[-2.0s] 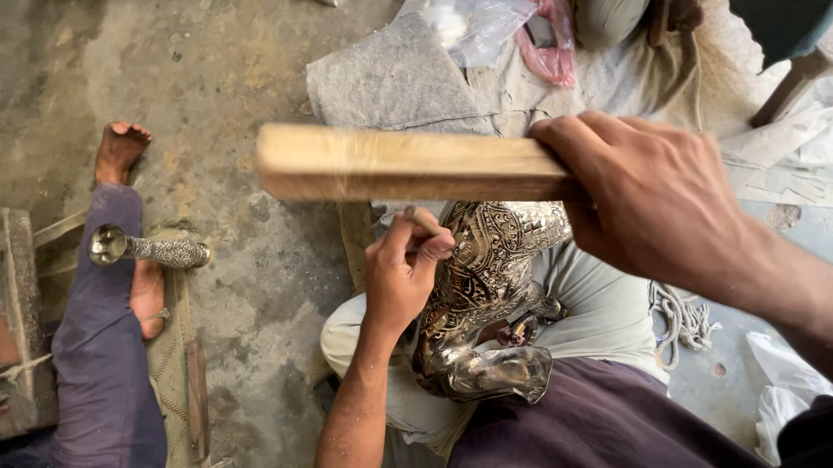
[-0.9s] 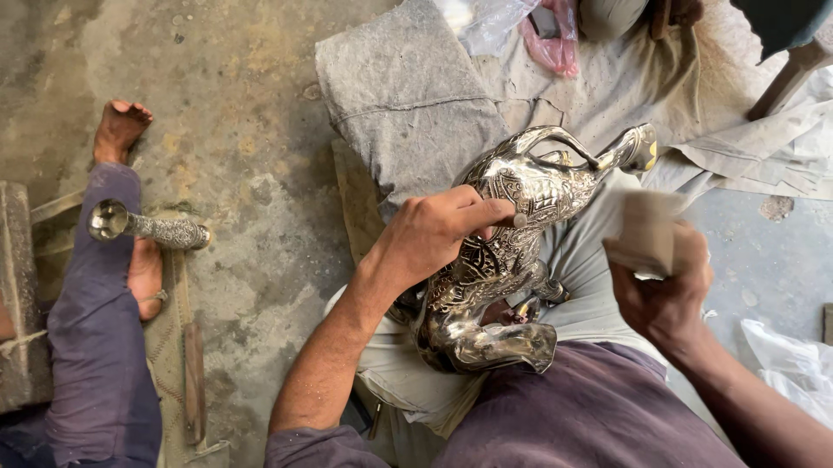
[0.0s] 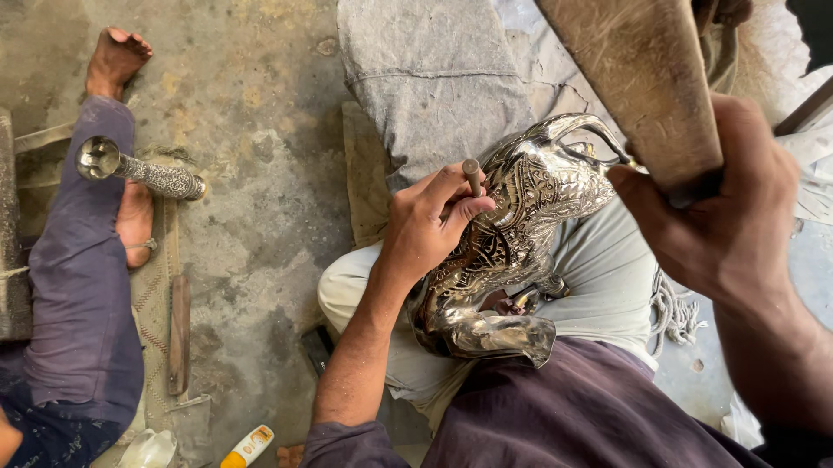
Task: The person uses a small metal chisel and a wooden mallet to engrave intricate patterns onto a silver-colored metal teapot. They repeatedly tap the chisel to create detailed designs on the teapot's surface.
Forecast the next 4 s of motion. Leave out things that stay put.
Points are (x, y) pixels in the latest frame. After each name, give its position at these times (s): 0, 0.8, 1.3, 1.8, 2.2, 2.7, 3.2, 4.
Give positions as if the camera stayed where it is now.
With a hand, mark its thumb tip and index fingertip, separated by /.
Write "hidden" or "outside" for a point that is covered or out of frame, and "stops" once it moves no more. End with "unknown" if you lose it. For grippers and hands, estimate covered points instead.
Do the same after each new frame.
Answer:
wooden mallet stick: (640, 97) (559, 161) (609, 92) (551, 94) (541, 116) (587, 71) (582, 84) (659, 108)
right hand: (617, 167)/(665, 124) (648, 173)/(653, 155) (627, 142)/(672, 110) (629, 160)/(642, 130) (630, 156)/(640, 138) (633, 152)/(647, 118) (627, 162)/(641, 139) (612, 163)/(642, 130)

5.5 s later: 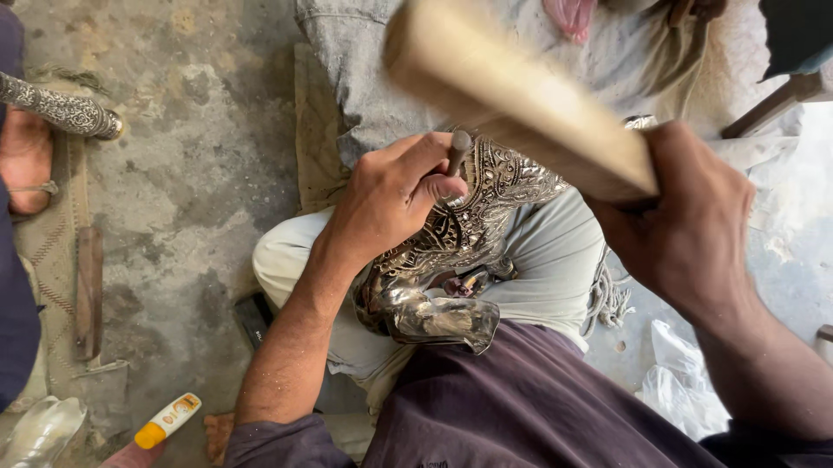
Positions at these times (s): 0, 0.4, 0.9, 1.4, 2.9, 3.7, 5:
wooden mallet stick: (547, 114) (526, 129) (529, 120) (531, 126) outside (497, 18) (478, 28)
small metal chisel: (456, 157) (461, 167) (457, 160) (439, 155) (405, 125) (405, 115) (394, 113)
left hand: (468, 184)/(470, 143) (464, 179)/(474, 137) (457, 176)/(464, 144) (448, 171)/(443, 150) (432, 140)/(402, 120) (433, 132)/(407, 109) (429, 127)/(401, 115)
right hand: (584, 179)/(638, 155) (591, 169)/(636, 148) (591, 178)/(652, 148) (590, 176)/(638, 159) (587, 88)/(583, 29) (595, 48)/(591, 1) (573, 45)/outside

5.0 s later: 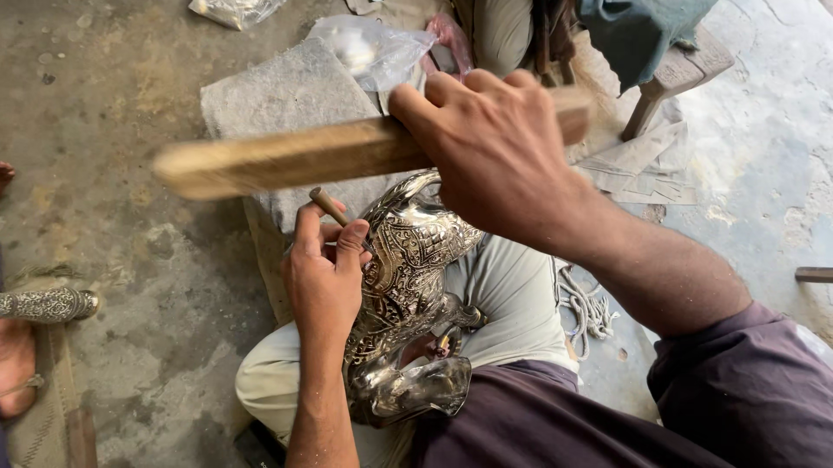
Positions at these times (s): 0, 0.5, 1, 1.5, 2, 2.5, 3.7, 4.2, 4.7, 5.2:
wooden mallet stick: (377, 146) (343, 132) (386, 154) (391, 153) (436, 146) (390, 144) (469, 167) (539, 91) (487, 183) (529, 127)
small metal chisel: (336, 214) (332, 219) (332, 221) (342, 222) (362, 213) (368, 215) (392, 215) (404, 215) (419, 222) (389, 213)
left hand: (364, 218)/(343, 214) (360, 221)/(340, 222) (361, 221)/(340, 223) (367, 224)/(348, 226) (386, 218)/(366, 212) (389, 223)/(374, 208) (404, 228)/(401, 188) (411, 236)/(405, 202) (408, 220)/(427, 191) (405, 232)/(388, 193)
right hand: (446, 141)/(419, 108) (440, 131)/(419, 115) (429, 146)/(416, 110) (429, 149)/(406, 114) (479, 141)/(460, 112) (471, 148)/(456, 122) (513, 185)/(518, 165) (503, 199)/(518, 179) (518, 207)/(529, 192) (514, 233)/(539, 208)

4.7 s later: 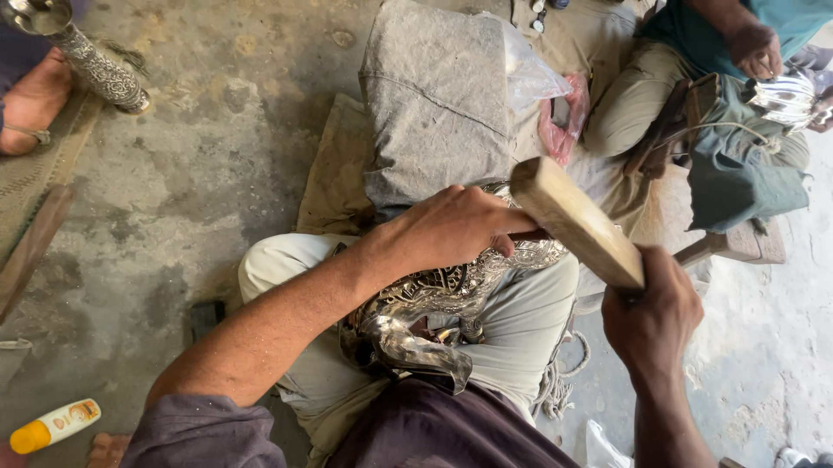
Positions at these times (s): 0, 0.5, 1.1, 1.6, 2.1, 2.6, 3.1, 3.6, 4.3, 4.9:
wooden mallet stick: (588, 234) (664, 210) (611, 237) (680, 257) (622, 251) (613, 248) (680, 253) (641, 271) (597, 291) (615, 296)
small metal chisel: (525, 235) (515, 213) (525, 227) (528, 231) (525, 230) (523, 232) (525, 241) (372, 232) (337, 277) (377, 262)
left hand: (515, 228)/(550, 213) (519, 237)/(526, 196) (509, 220)/(545, 210) (513, 228)/(547, 211) (512, 227)/(545, 215) (516, 238)/(542, 219) (512, 230)/(546, 223) (388, 243)/(381, 226) (361, 284)/(343, 264) (399, 270)/(383, 250)
right hand: (606, 270)/(623, 263) (593, 290)/(625, 281) (588, 308)/(637, 296) (575, 317)/(624, 309) (580, 319)/(633, 310) (578, 313)/(626, 299) (565, 302)/(596, 304) (579, 306)/(597, 308) (551, 310)/(560, 312) (572, 310)/(580, 316)

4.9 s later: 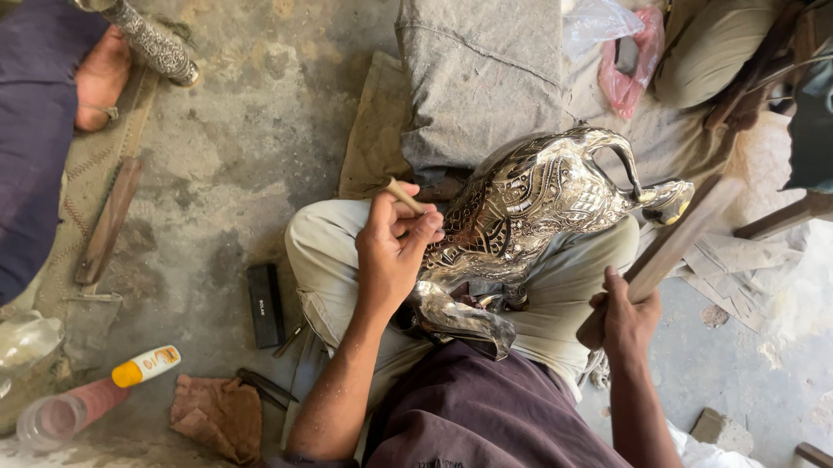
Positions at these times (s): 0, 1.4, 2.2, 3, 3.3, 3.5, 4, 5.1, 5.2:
wooden mallet stick: (661, 257) (411, 188) (458, 190) (443, 190) (454, 188) (443, 191) (415, 203) (471, 183) (428, 205)
left hand: (435, 213)/(419, 192) (472, 221)/(477, 213) (487, 223)/(486, 221) (484, 218)/(485, 209) (483, 221)/(480, 205) (479, 221)/(483, 207) (489, 226)/(483, 211) (487, 221)/(479, 198) (496, 222)/(491, 206)
right hand: (611, 270)/(619, 277) (426, 161)/(402, 141) (480, 169)/(484, 158) (470, 158)/(475, 154) (500, 152)/(505, 159) (483, 149)/(491, 152) (461, 156)/(459, 150) (478, 154)/(484, 155) (473, 151)/(481, 149)

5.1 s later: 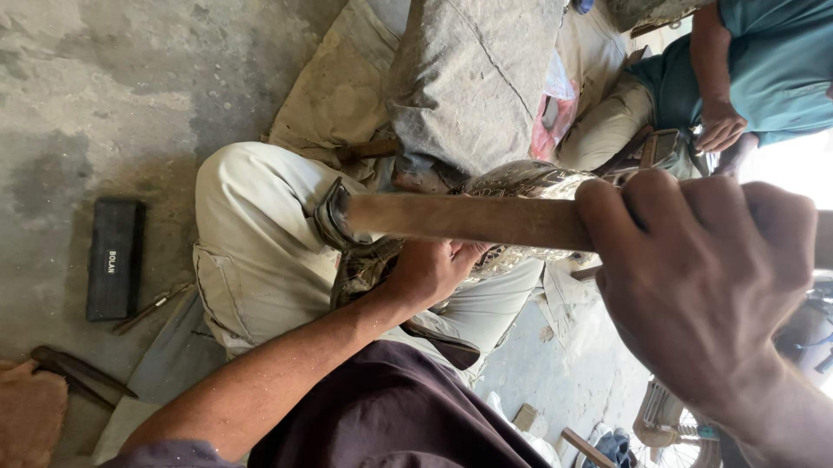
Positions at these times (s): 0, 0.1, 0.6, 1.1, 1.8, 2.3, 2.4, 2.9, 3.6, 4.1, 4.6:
wooden mallet stick: (573, 224) (500, 225) (539, 217) (529, 221) (499, 240) (561, 229) (545, 232) (698, 243) (659, 274) (629, 320) (604, 313)
small metal chisel: hidden hidden hidden hidden hidden hidden hidden (483, 194) (545, 234) (543, 249) (538, 250)
left hand: (483, 242)/(475, 214) (483, 243)/(476, 224) (484, 243)/(477, 234) (479, 247)/(473, 238) (474, 248)/(465, 239) (485, 242)/(478, 227) (481, 243)/(475, 228) (509, 219)/(488, 196) (532, 250)/(564, 227) (528, 246)/(573, 242) (524, 248)/(565, 247)
right hand: (599, 199)/(604, 202) (595, 194)/(602, 195) (599, 205)/(602, 199) (602, 210)/(609, 191) (607, 211)/(618, 196) (592, 200)/(603, 210) (593, 209)/(617, 225) (613, 304)/(627, 303) (615, 312)/(661, 295) (633, 321)/(653, 319) (608, 322)/(621, 322)

